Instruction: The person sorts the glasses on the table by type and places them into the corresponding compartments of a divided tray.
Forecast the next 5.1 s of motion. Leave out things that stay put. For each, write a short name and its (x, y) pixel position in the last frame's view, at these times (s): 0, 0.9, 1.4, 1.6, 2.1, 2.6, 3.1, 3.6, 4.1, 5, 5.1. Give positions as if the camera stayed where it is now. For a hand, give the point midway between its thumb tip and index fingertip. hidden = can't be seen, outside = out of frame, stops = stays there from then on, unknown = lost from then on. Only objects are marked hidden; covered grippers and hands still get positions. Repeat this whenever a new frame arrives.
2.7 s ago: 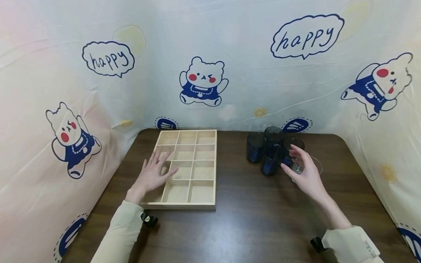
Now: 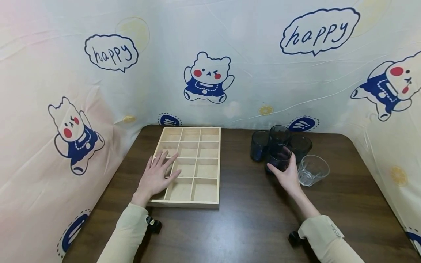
dark blue-gray glass: (278, 159) (270, 163) (263, 164) (259, 163) (249, 159) (238, 154) (231, 148) (228, 144) (226, 140) (219, 133) (219, 133)
right hand: (270, 155) (261, 160) (254, 161) (250, 160) (240, 157) (230, 153) (223, 147) (219, 143) (218, 138) (213, 131) (212, 130)

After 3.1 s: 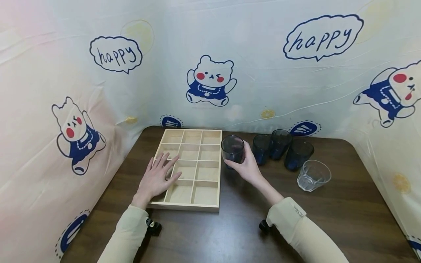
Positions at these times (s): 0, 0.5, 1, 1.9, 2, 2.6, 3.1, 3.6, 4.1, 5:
dark blue-gray glass: (233, 151) (229, 147) (227, 143) (221, 136) (220, 135) (215, 131) (212, 128) (213, 128) (213, 130) (211, 131)
right hand: (225, 150) (221, 146) (219, 141) (214, 134) (214, 133) (208, 129) (205, 126) (206, 126) (206, 130) (210, 131)

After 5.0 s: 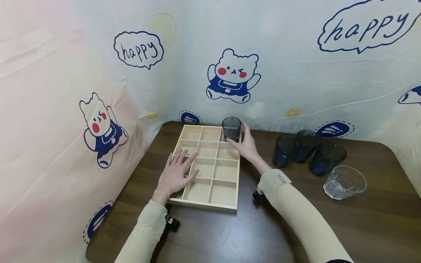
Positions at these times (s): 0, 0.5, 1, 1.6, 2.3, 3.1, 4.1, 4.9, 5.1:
dark blue-gray glass: (284, 151) (284, 151) (284, 151) (284, 151) (284, 151) (284, 151) (284, 151) (272, 153) (270, 152)
right hand: (230, 129) (236, 137) (245, 146) (272, 158) (296, 161) (285, 159) (277, 150) (264, 152) (261, 151)

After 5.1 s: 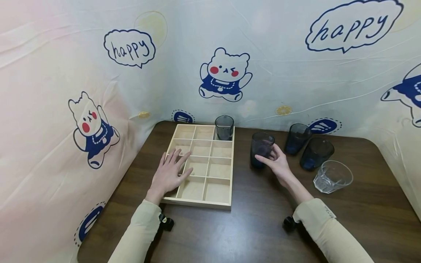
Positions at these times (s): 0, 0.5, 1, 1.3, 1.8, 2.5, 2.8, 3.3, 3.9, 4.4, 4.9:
dark blue-gray glass: (262, 150) (254, 148) (244, 145) (240, 143) (232, 141) (226, 141) (226, 143) (223, 144) stops
right hand: (254, 149) (247, 146) (237, 143) (235, 142) (226, 140) (220, 140) (219, 142) (217, 146) (234, 136) (252, 135) (275, 124)

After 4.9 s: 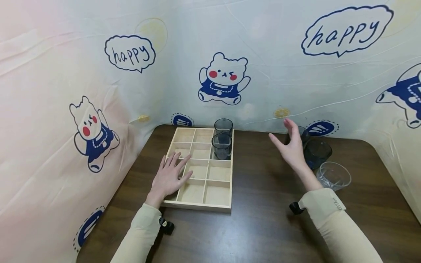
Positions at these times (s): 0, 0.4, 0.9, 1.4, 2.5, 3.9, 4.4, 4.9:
dark blue-gray glass: (299, 137) (299, 137) (295, 141) (292, 138) (271, 147) (240, 158) (226, 161) (221, 164)
right hand: (273, 126) (290, 126) (294, 134) (288, 132) (267, 140) (235, 150) (221, 157) (213, 164)

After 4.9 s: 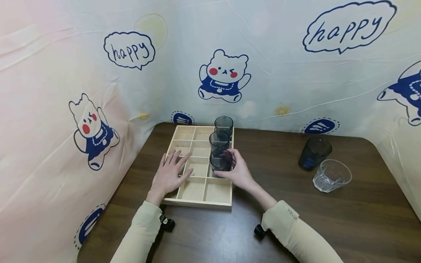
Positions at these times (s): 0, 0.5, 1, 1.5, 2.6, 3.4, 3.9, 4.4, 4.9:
dark blue-gray glass: (314, 153) (314, 153) (314, 153) (314, 153) (316, 150) (315, 153) (313, 153) (312, 152) (306, 148)
right hand: (213, 162) (214, 163) (236, 158) (276, 152) (314, 140) (309, 146) (306, 148) (303, 148) (296, 144)

